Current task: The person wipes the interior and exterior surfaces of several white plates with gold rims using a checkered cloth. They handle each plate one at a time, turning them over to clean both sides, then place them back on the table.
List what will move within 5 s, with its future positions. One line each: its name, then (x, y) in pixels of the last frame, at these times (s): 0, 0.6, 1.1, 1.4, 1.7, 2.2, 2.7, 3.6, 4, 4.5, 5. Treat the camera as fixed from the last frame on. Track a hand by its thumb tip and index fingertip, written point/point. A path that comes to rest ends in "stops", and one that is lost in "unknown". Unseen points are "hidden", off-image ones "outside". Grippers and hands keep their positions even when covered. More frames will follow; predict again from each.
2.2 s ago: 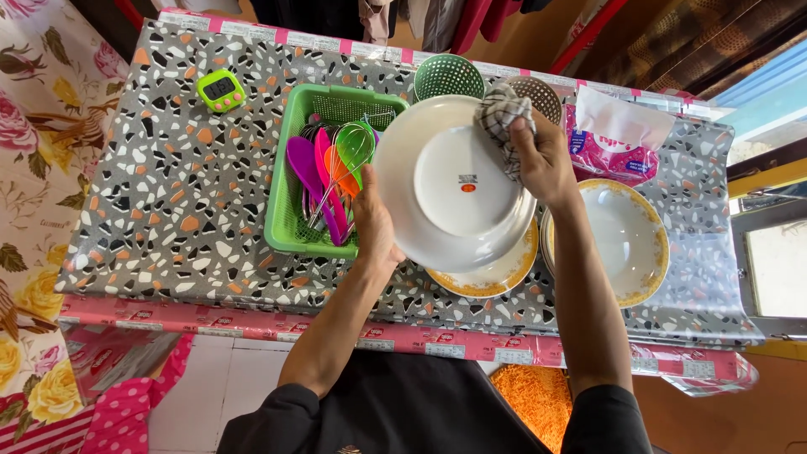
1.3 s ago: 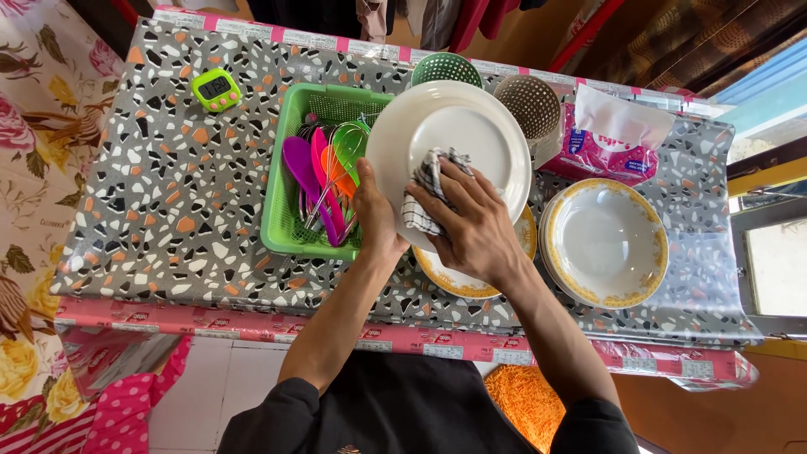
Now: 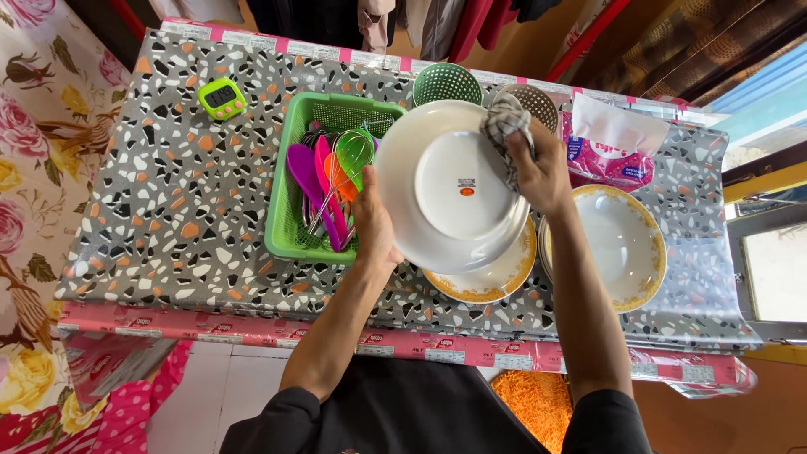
white plate with gold rim: (454, 185) (444, 168) (450, 176) (458, 179) (466, 180) (500, 197) (478, 211) (467, 214) (470, 213) (496, 216) (538, 219)
checkered cloth: (507, 129) (433, 206) (409, 188) (459, 171) (529, 133) (589, 140) (568, 180) (563, 213) (567, 227) (587, 239) (628, 256)
left hand: (362, 166)/(392, 178) (359, 160)/(393, 170) (365, 172)/(393, 177) (377, 168)/(409, 180) (420, 195)/(426, 235) (488, 282)/(469, 263) (471, 296)/(451, 266) (382, 196)/(398, 191) (391, 186)/(408, 182) (418, 181)/(432, 177) (465, 175)/(474, 175)
right hand: (511, 128)/(502, 153) (424, 230)/(410, 201) (407, 222)/(388, 196) (454, 198)/(441, 160) (521, 146)/(510, 127) (579, 154)/(559, 153) (556, 196)/(541, 188) (539, 217)/(543, 218) (540, 216)/(538, 226) (567, 225)/(556, 248) (605, 238)/(593, 257)

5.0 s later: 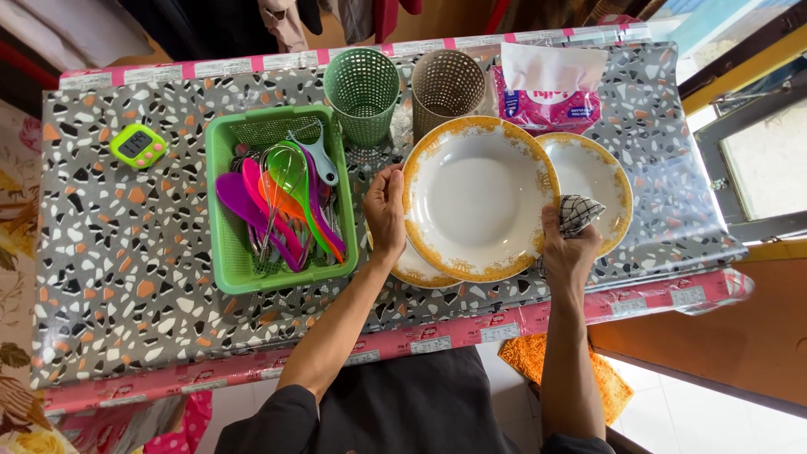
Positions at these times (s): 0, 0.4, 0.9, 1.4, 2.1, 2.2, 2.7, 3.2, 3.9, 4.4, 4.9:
white plate with gold rim: (480, 198) (515, 197) (551, 197) (575, 195) (570, 193) (568, 193) (566, 192) (566, 192) (568, 193) (563, 199) (563, 199)
checkered cloth: (579, 213) (614, 220) (649, 229) (675, 229) (659, 215) (657, 215) (646, 215) (645, 214) (659, 213) (633, 215) (509, 206)
left hand: (395, 172)/(407, 168) (441, 163)/(450, 159) (486, 154)/(494, 150) (528, 163)/(520, 149) (520, 164)/(512, 151) (519, 164)/(512, 151) (518, 164)/(510, 156) (516, 163)/(508, 159) (518, 165)/(509, 158) (522, 177)/(509, 151) (449, 209)/(425, 176)
right hand: (552, 201)/(547, 221) (591, 204)/(582, 223) (636, 213)/(614, 239) (654, 213)/(639, 237) (640, 210)/(630, 228) (638, 212)/(630, 230) (627, 213)/(629, 236) (634, 210)/(634, 237) (655, 216)/(660, 226) (609, 223)/(633, 190) (507, 215)/(500, 203)

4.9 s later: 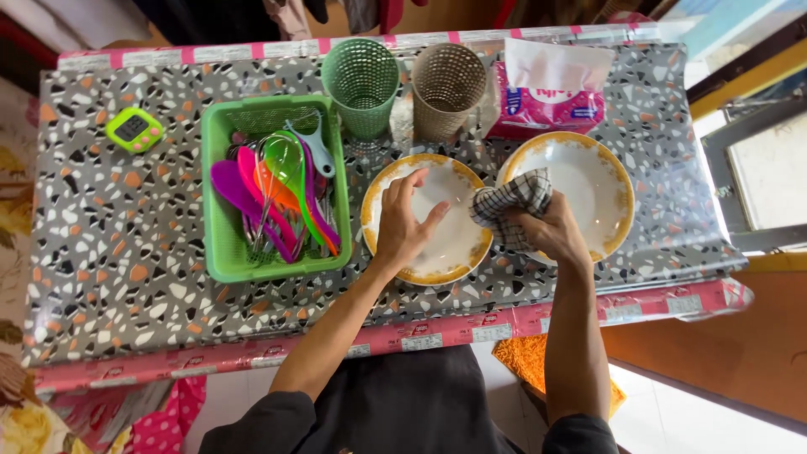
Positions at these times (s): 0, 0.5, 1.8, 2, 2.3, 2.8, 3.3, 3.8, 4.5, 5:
white plate with gold rim: (426, 219) (426, 219) (425, 224) (425, 221) (413, 219) (404, 218) (390, 212) (377, 203) (381, 208) (366, 197)
checkered cloth: (512, 206) (450, 199) (441, 192) (440, 185) (432, 184) (420, 184) (373, 202) (340, 231) (334, 168) (372, 212)
left hand: (451, 205)/(428, 171) (416, 244)/(375, 205) (378, 242)/(352, 236) (375, 246)/(347, 234) (355, 247)/(332, 225) (330, 239)/(345, 231) (310, 232)/(329, 218) (298, 228)/(311, 207) (305, 230)/(321, 217) (284, 223)/(294, 203)
right hand: (509, 214)/(503, 202) (453, 196)/(465, 192) (434, 179)/(455, 163) (435, 174)/(452, 164) (430, 174)/(445, 167) (416, 169)/(433, 162) (377, 220)/(379, 195) (337, 264)/(329, 210) (334, 197)/(318, 158) (362, 237)/(360, 201)

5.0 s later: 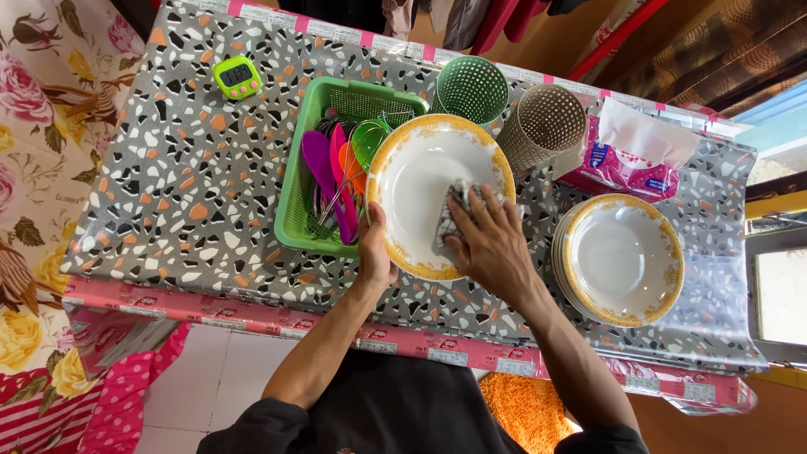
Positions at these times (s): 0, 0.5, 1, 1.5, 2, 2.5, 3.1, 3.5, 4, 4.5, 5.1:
white plate with gold rim: (440, 198) (455, 203) (436, 198) (462, 199) (453, 200) (462, 194) (460, 204) (459, 195) (477, 214) (460, 202) (476, 211)
checkered cloth: (459, 214) (413, 183) (463, 180) (412, 210) (472, 172) (430, 228) (478, 172) (449, 228) (447, 165) (474, 205) (429, 186)
left hand: (371, 200)/(377, 184) (383, 205)/(407, 194) (362, 199)/(372, 181) (388, 205)/(405, 190) (373, 201)/(393, 183) (387, 202)/(410, 189) (383, 200)/(404, 184) (383, 196)/(403, 181) (398, 208)/(419, 189) (379, 193)/(404, 180) (398, 206)/(429, 203)
right hand: (444, 235)/(448, 200) (405, 217)/(397, 175) (453, 207)/(453, 170) (408, 242)/(397, 198) (462, 196)/(463, 158) (426, 260)/(416, 218) (468, 196)/(472, 156) (445, 254)/(438, 217) (440, 191)/(437, 149) (467, 227)/(466, 196) (430, 210)/(420, 170)

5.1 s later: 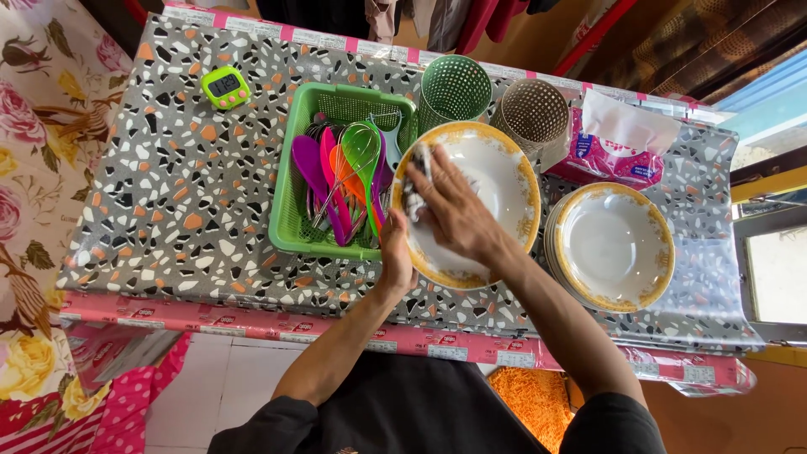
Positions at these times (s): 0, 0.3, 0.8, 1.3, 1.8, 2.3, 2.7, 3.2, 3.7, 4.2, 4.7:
white plate with gold rim: (465, 204) (454, 200) (453, 191) (462, 199) (448, 188) (470, 201) (452, 194) (471, 200) (462, 195) (479, 168) (530, 198)
checkered cloth: (417, 182) (466, 153) (437, 225) (441, 152) (451, 221) (416, 178) (460, 166) (426, 217) (472, 143) (459, 203) (595, 223)
left hand: (388, 203)/(419, 199) (378, 205)/(399, 190) (378, 203)/(396, 185) (386, 208)/(399, 191) (379, 196)/(382, 179) (397, 217)/(414, 198) (372, 206)/(387, 183) (395, 210)/(419, 197) (384, 221)/(403, 213) (444, 241)/(445, 175) (518, 300)/(531, 250)
right hand: (420, 205)/(407, 165) (456, 178)/(457, 135) (431, 250)/(423, 212) (444, 175)/(434, 131) (449, 231)/(454, 183) (418, 196)/(411, 151) (449, 196)/(457, 148) (419, 245)/(411, 198) (457, 169)/(466, 122) (448, 216)/(470, 170) (562, 226)/(557, 215)

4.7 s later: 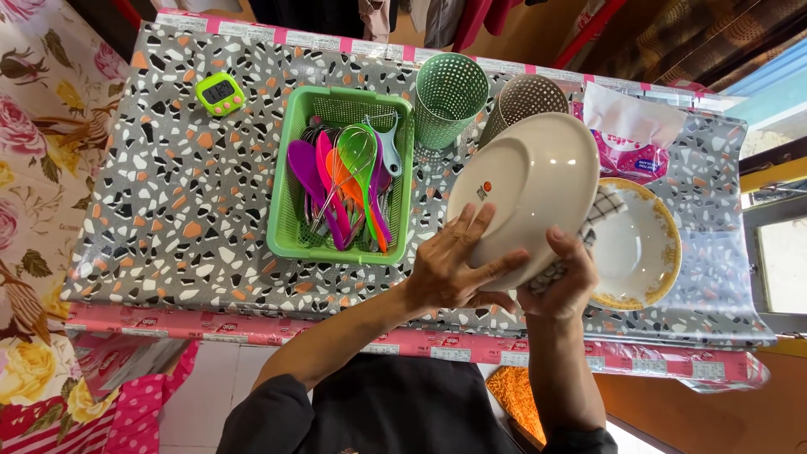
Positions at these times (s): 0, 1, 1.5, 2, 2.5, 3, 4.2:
white plate with gold rim: (523, 199) (487, 205) (472, 195) (482, 213) (483, 215) (480, 213) (466, 193)
checkered cloth: (590, 224) (588, 219) (516, 232) (496, 163) (448, 178) (460, 164) (501, 179)
left hand: (514, 304)/(525, 253) (388, 176)/(419, 182) (381, 183)/(410, 189) (397, 191)/(427, 210) (405, 201)/(432, 213) (400, 193)/(423, 213) (380, 178)/(410, 189)
right hand: (556, 228)/(551, 216) (567, 230)/(558, 209) (492, 241)/(498, 214) (465, 191)/(469, 151) (418, 221)/(411, 197) (431, 192)/(428, 172) (472, 199)/(467, 165)

